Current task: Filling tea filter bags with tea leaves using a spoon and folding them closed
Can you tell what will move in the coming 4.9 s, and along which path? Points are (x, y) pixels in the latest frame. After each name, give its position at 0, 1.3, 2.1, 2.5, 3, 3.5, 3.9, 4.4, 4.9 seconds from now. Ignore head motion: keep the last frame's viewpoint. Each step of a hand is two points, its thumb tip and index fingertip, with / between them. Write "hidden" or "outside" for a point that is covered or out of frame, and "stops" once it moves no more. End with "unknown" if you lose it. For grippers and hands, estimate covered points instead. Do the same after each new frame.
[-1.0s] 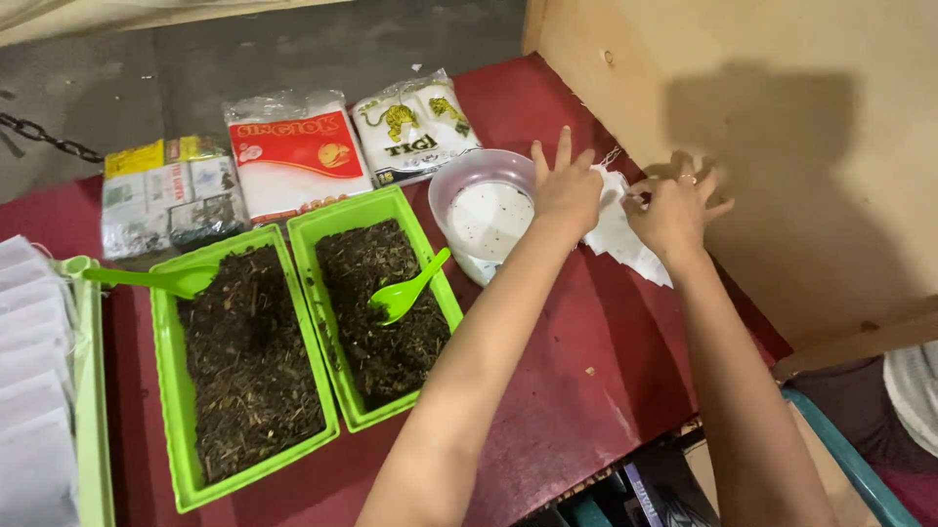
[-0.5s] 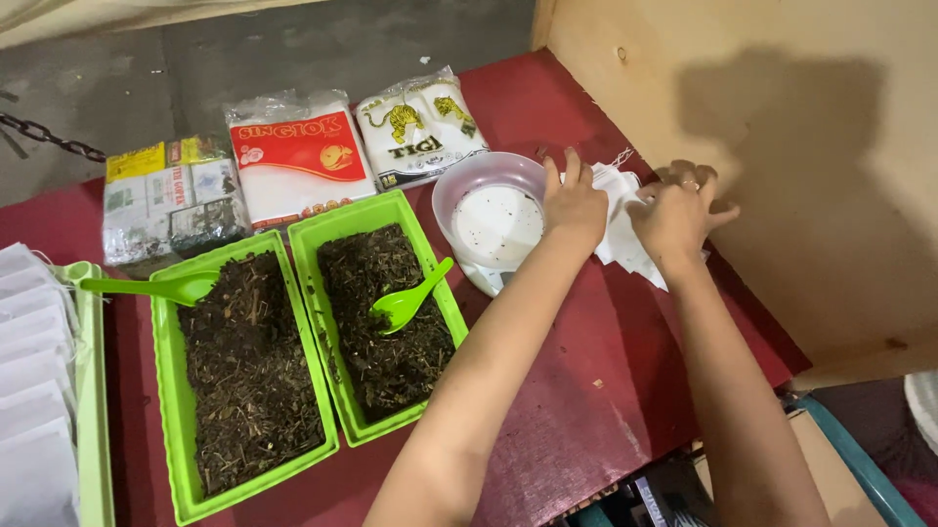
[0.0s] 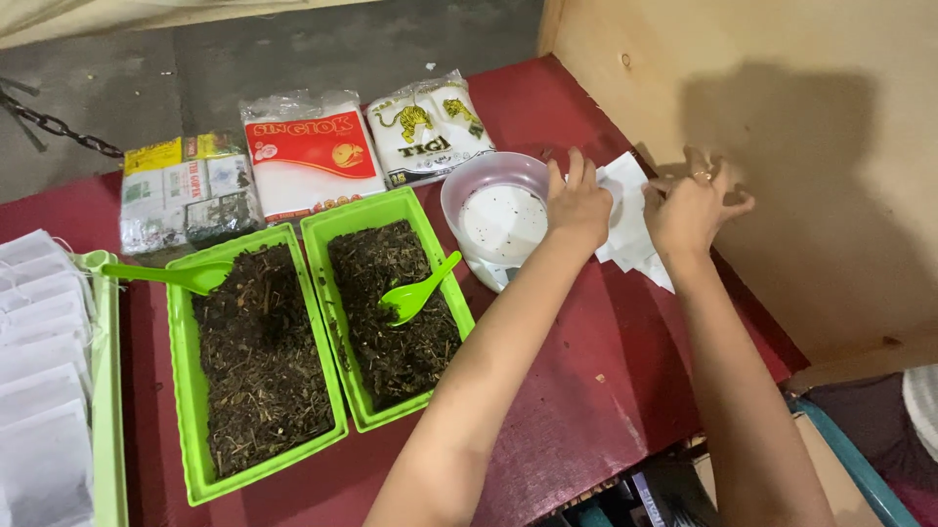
empty white tea filter bag: (626, 193) (258, 219) (259, 263) (270, 280) (263, 309) (277, 306) (271, 298) (263, 302) (264, 301)
left hand: (590, 214)/(594, 194) (209, 226)/(198, 226) (225, 272)/(167, 254) (224, 284)/(193, 266) (226, 294)/(216, 302) (261, 286)/(204, 249) (256, 281)/(240, 275) (245, 286)/(240, 278) (254, 284)/(234, 287)
right hand: (653, 190)/(650, 187) (312, 207)/(310, 177) (279, 230)/(266, 222) (278, 239)/(277, 232) (270, 266)/(264, 254) (265, 268)/(282, 259) (257, 272)/(269, 266) (267, 297)/(244, 268) (266, 275)/(270, 264)

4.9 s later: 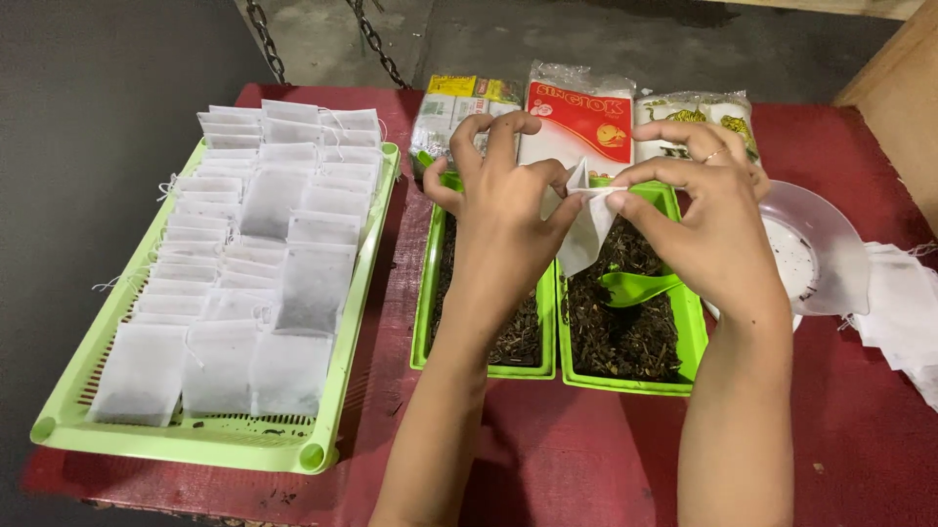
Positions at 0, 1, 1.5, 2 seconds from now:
empty white tea filter bag: (585, 221) (580, 233) (595, 219) (597, 195)
left hand: (585, 202)/(565, 199) (583, 224)/(578, 199) (588, 199)/(587, 189) (580, 186)/(569, 181)
right hand: (609, 197)/(611, 190) (612, 207)/(627, 212) (614, 201)/(613, 186) (619, 191)/(633, 154)

